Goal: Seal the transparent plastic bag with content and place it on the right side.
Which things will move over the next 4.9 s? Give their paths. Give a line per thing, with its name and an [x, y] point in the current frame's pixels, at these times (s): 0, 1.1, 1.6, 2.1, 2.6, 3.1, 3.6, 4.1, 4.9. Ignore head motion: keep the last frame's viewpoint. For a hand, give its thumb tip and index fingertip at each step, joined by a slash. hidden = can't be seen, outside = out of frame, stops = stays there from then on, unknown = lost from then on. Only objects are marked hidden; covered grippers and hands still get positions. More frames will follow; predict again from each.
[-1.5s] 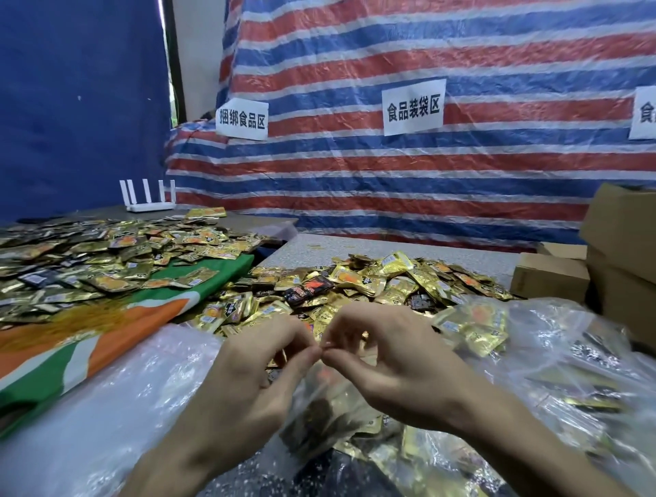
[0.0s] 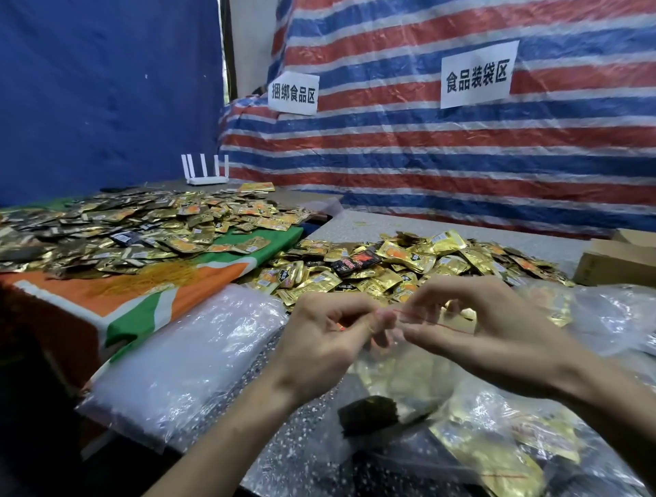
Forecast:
clear zip bag of snack packets: [395, 400] [418, 355] [410, 356] [413, 360] [417, 363] [436, 373] [436, 380] [442, 378] [453, 381]
left hand: [389, 314]/[397, 330] [366, 292]/[366, 317] [331, 281]/[337, 297] [331, 281]/[341, 296] [329, 285]/[342, 298] [413, 317]/[406, 284] [451, 318]/[442, 320] [426, 317]/[424, 319] [390, 325]/[392, 330]
right hand: [404, 330]/[401, 330] [412, 316]/[414, 321] [443, 323]/[445, 329] [463, 330]/[460, 340] [474, 337]/[462, 340] [463, 311]/[473, 285] [452, 317]/[448, 308] [443, 324]/[443, 318] [437, 328]/[439, 326]

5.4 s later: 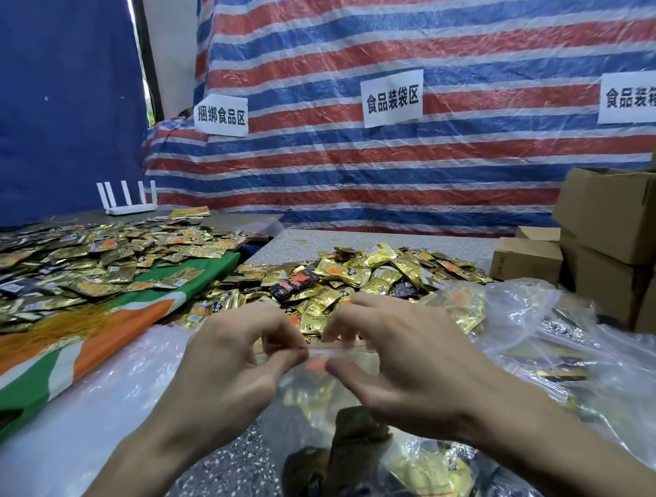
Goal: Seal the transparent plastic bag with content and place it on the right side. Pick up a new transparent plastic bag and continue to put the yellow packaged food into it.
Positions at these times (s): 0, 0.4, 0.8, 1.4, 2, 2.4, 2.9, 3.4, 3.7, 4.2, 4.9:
clear zip bag of snack packets: [333, 428] [341, 431] [349, 433] [353, 438] [331, 418] [355, 387] [469, 300] [527, 321] stops
clear zip bag with red seal line: hidden hidden hidden hidden hidden hidden hidden hidden hidden [114, 424] [304, 388]
left hand: [301, 361]/[301, 366] [308, 355]/[300, 367] [297, 361]/[284, 375] [308, 356]/[306, 374] [272, 326]/[276, 327] [312, 290]/[316, 297] [483, 226]/[484, 237] [387, 323]/[394, 320] [215, 365]/[222, 355] [146, 391]/[119, 429] [270, 380]/[294, 398]
right hand: [324, 358]/[328, 348] [323, 364]/[322, 350] [325, 361]/[323, 362] [308, 359]/[305, 357] [382, 352]/[389, 359] [434, 344]/[461, 364] [493, 304]/[556, 351] [429, 322]/[452, 347] [360, 349]/[379, 367] [343, 366]/[361, 380] [353, 383]/[352, 390]

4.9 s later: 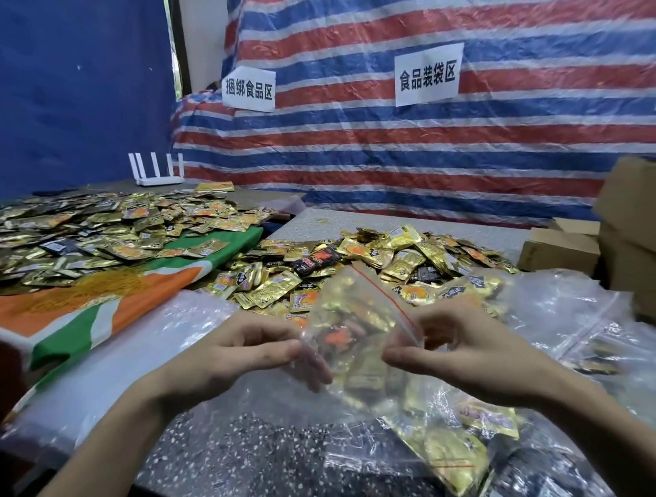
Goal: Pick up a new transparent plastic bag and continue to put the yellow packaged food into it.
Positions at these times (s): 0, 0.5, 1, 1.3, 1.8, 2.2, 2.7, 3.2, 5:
clear zip bag with red seal line: [333, 354] [346, 387] [359, 410] [357, 346] [356, 352] [399, 349] [404, 344] [392, 357] [424, 343]
handful of gold snack packets: hidden hidden hidden hidden hidden hidden [362, 295] [322, 231] [422, 383]
left hand: [300, 343]/[322, 363] [317, 331]/[322, 347] [382, 359]/[363, 379] [300, 327]/[304, 333] [303, 302]/[305, 315] [347, 318]/[343, 317] [389, 315]/[387, 298] [342, 241]/[334, 240] unknown
right hand: [382, 352]/[380, 360] [397, 380]/[405, 391] [375, 393]/[389, 394] [414, 354]/[404, 281] [420, 368]/[411, 373] [445, 338]/[444, 352] [442, 339]/[446, 353] [433, 346]/[436, 361] [464, 342]/[468, 355]

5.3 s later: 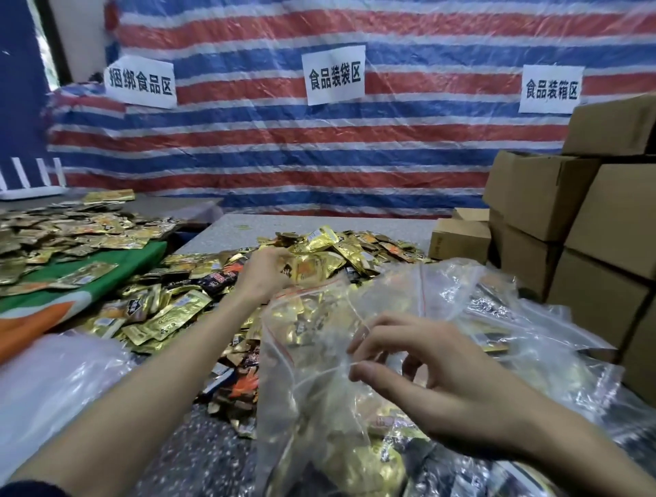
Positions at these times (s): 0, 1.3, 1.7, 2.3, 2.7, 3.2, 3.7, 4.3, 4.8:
clear zip bag with red seal line: [308, 389] [258, 451] [242, 462] [198, 490] [209, 480] [203, 451] [177, 452] [190, 429] [175, 458]
handful of gold snack packets: [297, 451] outside outside outside outside outside outside outside outside
gold snack packet: [304, 268] [262, 423] [235, 444] [216, 464] [213, 451] [221, 448] [191, 447] [202, 431] [189, 447]
left hand: [298, 277]/[293, 257] [305, 330]/[279, 299] [296, 388]/[224, 420] [303, 339]/[170, 412] [228, 396]/[203, 402] [153, 366]/[149, 371] [102, 354]/[109, 334] [123, 348]/[115, 350] [149, 357]/[137, 360]
right hand: [352, 368]/[359, 383] [293, 363]/[297, 383] [275, 367]/[276, 382] [249, 390]/[264, 404] [235, 424]/[284, 411] [273, 387]/[278, 382] [299, 362]/[276, 360] [274, 360]/[259, 319] [137, 360]/[139, 362]

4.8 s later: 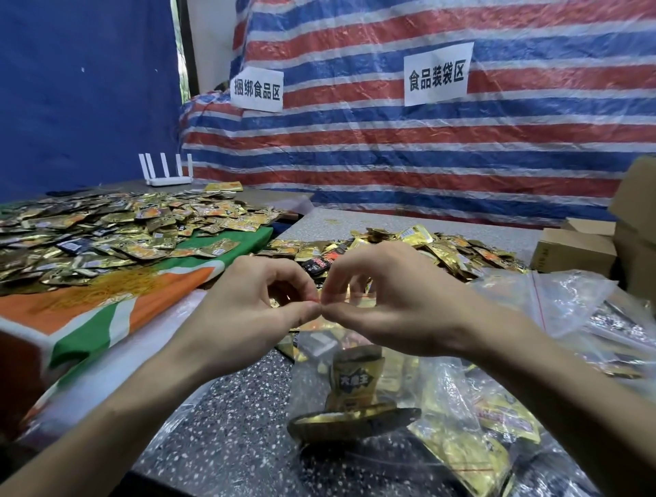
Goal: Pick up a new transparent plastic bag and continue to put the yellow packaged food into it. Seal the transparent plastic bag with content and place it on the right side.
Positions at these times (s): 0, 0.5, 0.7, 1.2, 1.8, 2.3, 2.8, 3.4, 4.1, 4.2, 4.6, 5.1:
clear zip bag with red seal line: [354, 379] [355, 380] [359, 382] [350, 374] [374, 370] [455, 376] [433, 406] [424, 415] stops
clear zip bag with red seal line: hidden hidden hidden hidden hidden hidden hidden [182, 355] [288, 309] [305, 335] [348, 388] [346, 373]
handful of gold snack packets: [351, 423] [354, 427] [355, 430] [344, 432] [352, 425] [421, 411] [406, 424] stops
gold snack packet: [356, 377] [356, 381] [363, 380] [355, 381] [369, 376] [457, 364] [452, 391] [447, 391] [441, 391] stops
left hand: [323, 307]/[320, 306] [327, 308]/[328, 321] [323, 305]/[328, 318] [297, 290]/[303, 303] [325, 278]/[330, 287] [453, 272]/[459, 281] [408, 310]/[411, 291] [210, 347]/[190, 362] [249, 291]/[283, 286] [273, 303]/[311, 302] [298, 341]/[343, 325] [335, 327]/[322, 338]
right hand: [321, 306]/[321, 308] [330, 308]/[334, 312] [351, 310]/[355, 313] [415, 318]/[415, 325] [469, 339]/[485, 358] [569, 331]/[617, 357] [455, 348]/[452, 351] [400, 353]/[403, 355] [400, 337]/[404, 255] [394, 340]/[408, 238] [390, 378]/[371, 376] [373, 366]/[379, 373]

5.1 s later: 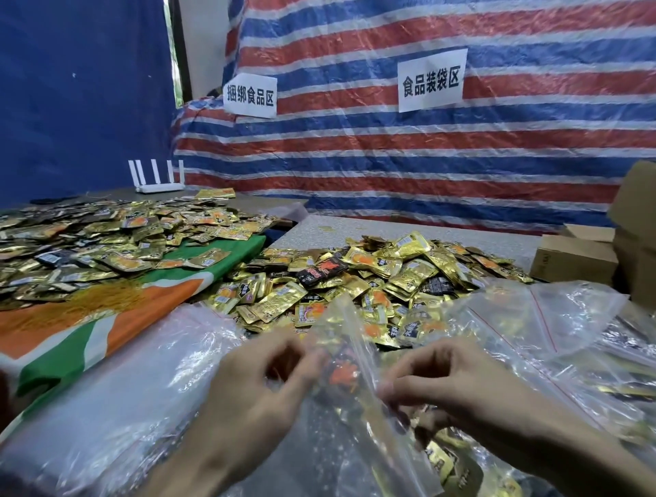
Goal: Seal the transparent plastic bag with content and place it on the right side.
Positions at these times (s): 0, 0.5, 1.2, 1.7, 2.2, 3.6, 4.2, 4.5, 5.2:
clear zip bag with red seal line: [343, 410] [343, 372] [357, 375] [384, 369] [407, 375] [387, 409] [378, 380] [389, 370] [397, 349]
handful of gold snack packets: hidden hidden hidden [321, 335] [322, 326] [380, 479] [369, 440] [380, 430] hidden
left hand: [330, 357]/[316, 367] [320, 362]/[311, 381] [327, 293]/[336, 290] [343, 325]/[339, 304] [337, 312]/[327, 303] [372, 319]/[386, 314] [274, 316]/[278, 302] [267, 312]/[268, 314] [330, 302]/[325, 291]
right hand: [374, 402]/[381, 411] [407, 384]/[405, 348] [407, 367]/[412, 384] [428, 360]/[429, 376] [446, 355]/[455, 362] [415, 360]/[418, 366] [401, 345]/[407, 349] [419, 348]/[425, 356] [427, 348]/[435, 352]

